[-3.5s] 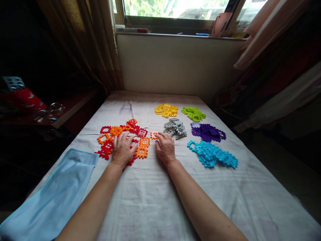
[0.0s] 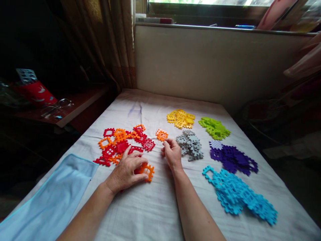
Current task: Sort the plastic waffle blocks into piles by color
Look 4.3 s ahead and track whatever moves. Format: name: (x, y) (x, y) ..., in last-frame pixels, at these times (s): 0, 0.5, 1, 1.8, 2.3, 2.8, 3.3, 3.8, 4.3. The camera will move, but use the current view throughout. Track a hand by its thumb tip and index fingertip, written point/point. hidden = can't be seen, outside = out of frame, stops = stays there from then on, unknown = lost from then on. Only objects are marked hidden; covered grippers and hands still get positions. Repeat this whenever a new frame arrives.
orange window waffle block: (146, 172) (150, 146) (163, 136) (163, 136) (163, 136) hidden hidden hidden hidden
small orange waffle block: (117, 159) (117, 159) (117, 159) (120, 161) (132, 139) (160, 131) (162, 135) stops
left hand: (146, 175)/(147, 164) (148, 143)/(149, 141) (158, 132)/(159, 128) (119, 162)/(117, 157) (132, 141)/(130, 137) (157, 131)/(158, 127) (132, 137)/(134, 133) (106, 143)/(101, 139) (107, 143)/(103, 138)
right hand: (164, 141)/(164, 141) (178, 140)/(173, 146) (180, 141)/(175, 145) (178, 140)/(175, 144) (176, 139)/(174, 144) stops

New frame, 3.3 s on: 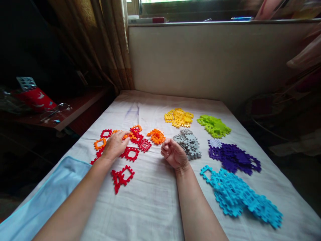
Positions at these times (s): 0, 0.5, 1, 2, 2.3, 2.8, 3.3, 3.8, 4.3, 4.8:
orange square frame block: (100, 144) (100, 143) (101, 143) (156, 136) (156, 136) (156, 136) (156, 136) hidden hidden hidden
orange triangular waffle block: (129, 136) (129, 136) (129, 136) (129, 136) (129, 136) (128, 140) (130, 138) (155, 137) stops
red window waffle block: (144, 145) (144, 145) (144, 145) (143, 147) (142, 148) (137, 154) stops
left hand: (128, 138)/(130, 134) (103, 145)/(99, 141) (104, 145)/(101, 141) (152, 136)/(152, 129) (146, 150)/(148, 143) (124, 142)/(130, 136) (129, 138)/(129, 138) (148, 137)/(150, 135) (126, 136)/(126, 132) (122, 138)/(121, 131)

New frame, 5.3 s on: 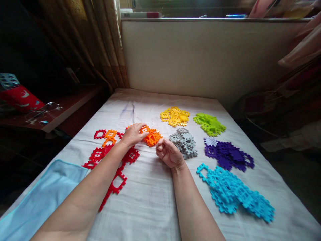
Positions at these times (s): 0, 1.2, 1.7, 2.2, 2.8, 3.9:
orange square waffle block: (144, 131) (149, 135) (149, 135) (149, 135) hidden hidden
orange open waffle block: (108, 142) (108, 140) (111, 134) (131, 131) (150, 135) (150, 135)
left hand: (147, 133)/(146, 125) (115, 143)/(105, 143) (113, 138)/(107, 138) (131, 132)/(127, 131) (137, 133)/(137, 132) (112, 139)/(111, 132)

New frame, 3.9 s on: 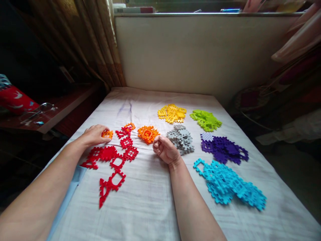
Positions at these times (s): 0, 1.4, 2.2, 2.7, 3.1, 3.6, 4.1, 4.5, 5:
orange square waffle block: (107, 135) (148, 133) hidden hidden hidden hidden hidden hidden hidden
orange square frame block: (129, 127) (129, 127) (145, 129) hidden hidden hidden hidden hidden hidden
pile of orange waffle blocks: (148, 135) (148, 135) (150, 134) (152, 131) (151, 121) (147, 120) stops
red window waffle block: (130, 153) (130, 153) (130, 153) (130, 153) (130, 153) (130, 153) (138, 155) (143, 155) hidden
red window waffle block: (126, 143) (126, 143) (126, 143) (126, 143) (126, 143) (126, 143) (134, 146) (149, 150) (149, 150)
red square frame block: (117, 161) (117, 161) (117, 161) (117, 161) (117, 161) (117, 161) (128, 166) (133, 170) (133, 170)
red square frame block: (116, 179) (116, 179) (116, 179) (116, 179) (116, 179) (116, 179) (117, 183) stops
red triangular waffle block: (89, 164) (89, 164) (89, 164) (89, 164) (89, 164) (93, 168) (97, 172) (100, 173) hidden
red square frame block: (97, 133) (97, 133) (97, 133) (97, 133) (97, 133) (97, 133) (112, 138) (123, 142) (120, 142)
solid red waffle block: (107, 153) (107, 153) (107, 153) (107, 153) (111, 154) (116, 154) (119, 155) (128, 155) (128, 155)
left hand: (109, 138)/(108, 131) (125, 135)/(124, 135) (146, 134)/(147, 124) (154, 138)/(157, 127) (154, 127)/(154, 116) (141, 123)/(137, 112) (121, 139)/(122, 133) (120, 141)/(121, 135) (112, 162)/(111, 149)
right hand: (159, 137)/(156, 141) (158, 136)/(156, 142) (158, 139)/(154, 146) (165, 137)/(160, 144) (163, 137)/(158, 143) (161, 137)/(157, 143) (159, 139)/(156, 144) (160, 136)/(156, 139) (137, 149)/(139, 138)

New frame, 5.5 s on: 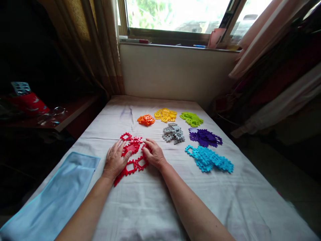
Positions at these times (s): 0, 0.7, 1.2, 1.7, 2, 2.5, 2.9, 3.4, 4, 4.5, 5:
red window waffle block: hidden (148, 150) (163, 152) (169, 151) (170, 151) (172, 152) hidden hidden hidden hidden hidden
red window waffle block: (148, 147) (148, 147) (148, 147) (148, 147) (148, 147) (149, 149) (164, 146) (172, 148) (172, 152) (172, 152) hidden
red square frame block: (141, 163) (142, 162) (142, 162) (142, 162) (142, 162) (142, 162) (142, 162) (142, 162) (142, 162) (142, 161) (169, 148)
left hand: (129, 151)/(125, 142) (121, 151)/(120, 145) (123, 152)/(122, 146) (123, 153)/(123, 146) (123, 153)/(122, 146) (124, 153)/(123, 147) stops
right hand: (144, 149)/(142, 142) (146, 152)/(148, 143) (162, 155)/(166, 145) (169, 156)/(171, 147) (157, 157)/(157, 149) (150, 158)/(150, 151) (165, 153)/(167, 146) (173, 152)/(177, 146) (149, 164)/(152, 154) (142, 168)/(144, 161) (168, 153)/(171, 150)

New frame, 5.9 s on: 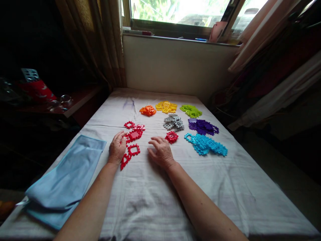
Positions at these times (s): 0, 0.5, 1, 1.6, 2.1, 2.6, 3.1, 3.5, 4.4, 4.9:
red square frame block: (134, 150) (134, 151) (170, 135) (172, 136) (172, 136) (172, 136) hidden hidden hidden hidden
red triangular waffle block: (125, 160) (125, 160) (126, 162) (142, 148) (136, 146) (137, 146) (168, 132) (171, 134) stops
red triangular waffle block: hidden hidden hidden (119, 144) (125, 147) (125, 147) (125, 147) (123, 145) (127, 148) (140, 149)
left hand: (123, 138)/(127, 134) (124, 137)/(127, 133) (131, 153)/(124, 136) (140, 134)/(135, 128) (122, 138)/(120, 132) (122, 138)/(121, 133) (123, 141)/(122, 134) (122, 148)/(121, 140) (124, 150)/(123, 147) (137, 151)/(134, 150)
right hand: (149, 148)/(148, 144) (135, 156)/(135, 148) (170, 137)/(172, 133) (162, 142)/(159, 141) (140, 152)/(139, 147) (140, 149)/(142, 149) (169, 137)/(170, 137) (174, 137)/(175, 137) (154, 146)/(152, 148) (145, 154)/(146, 150)

